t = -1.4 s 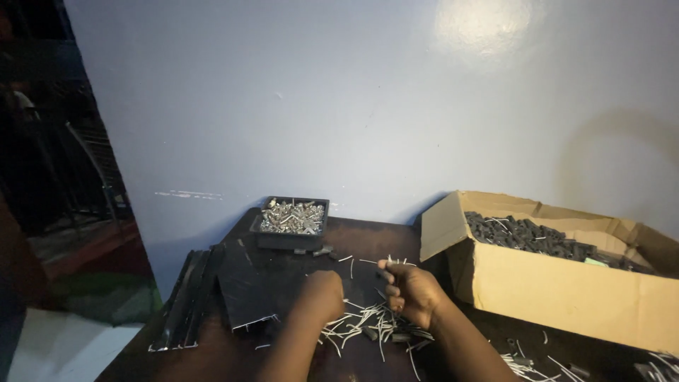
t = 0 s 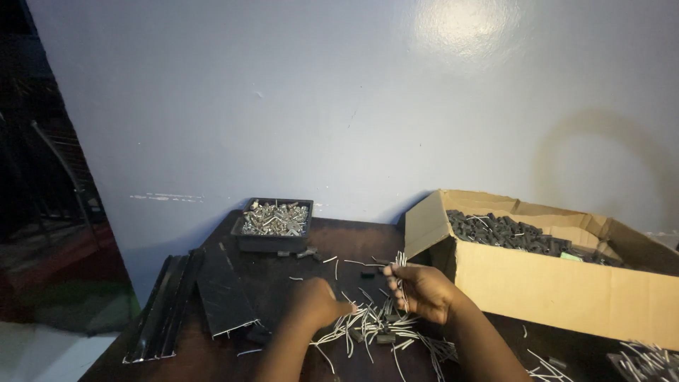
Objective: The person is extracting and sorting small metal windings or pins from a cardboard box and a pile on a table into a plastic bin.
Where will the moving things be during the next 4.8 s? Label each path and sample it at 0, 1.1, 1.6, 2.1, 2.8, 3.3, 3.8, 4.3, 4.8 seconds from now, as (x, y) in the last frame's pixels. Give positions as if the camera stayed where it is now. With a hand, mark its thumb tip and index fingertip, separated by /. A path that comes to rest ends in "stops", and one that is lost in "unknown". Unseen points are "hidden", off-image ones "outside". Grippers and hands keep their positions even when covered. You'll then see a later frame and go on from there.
bundle of short white wires: (400, 272) (387, 262) (403, 261) (379, 293) (374, 273) (390, 256) (395, 271) (380, 277) (376, 280)
left hand: (358, 307)/(326, 314) (379, 279)/(359, 267) (354, 306)/(357, 311) (350, 297)/(351, 289) (365, 284)/(367, 275) (357, 297)/(365, 274) (345, 312)/(343, 323) (361, 288)/(361, 289) (368, 290)/(369, 286)
right hand: (395, 268)/(385, 273) (381, 253)/(378, 273) (399, 248)/(399, 266) (373, 303)/(371, 289) (364, 269)/(367, 283) (383, 258)/(383, 271) (378, 284)/(395, 291) (382, 284)/(384, 292) (374, 289)/(379, 293)

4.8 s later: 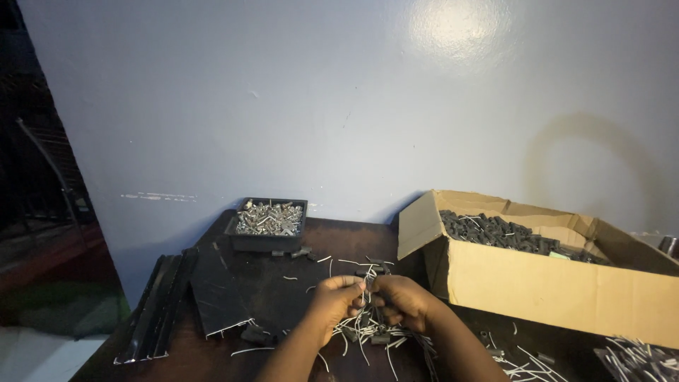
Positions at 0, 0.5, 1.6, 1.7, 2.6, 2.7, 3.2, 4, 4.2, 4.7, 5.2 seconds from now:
bundle of short white wires: (373, 279) (377, 272) (386, 273) (388, 276) (380, 273) (379, 271) (382, 269) (399, 267) (396, 269) (399, 265) (396, 262)
left hand: (365, 289)/(366, 285) (367, 283)/(364, 279) (341, 318)/(345, 319) (333, 315)/(343, 324) (339, 320)/(341, 317) (336, 316)/(341, 320) (354, 288)/(355, 293) (336, 296)/(355, 276) (344, 300)/(360, 293) (347, 295)/(351, 305) (359, 271)/(362, 271)
right hand: (371, 287)/(377, 291) (371, 282)/(371, 286) (383, 283)/(375, 284) (388, 292)/(387, 293) (383, 279)/(387, 280) (382, 282)/(388, 281) (381, 279)/(379, 281) (388, 255)/(390, 271) (388, 254)/(390, 270) (386, 257)/(386, 267) (370, 254)/(366, 269)

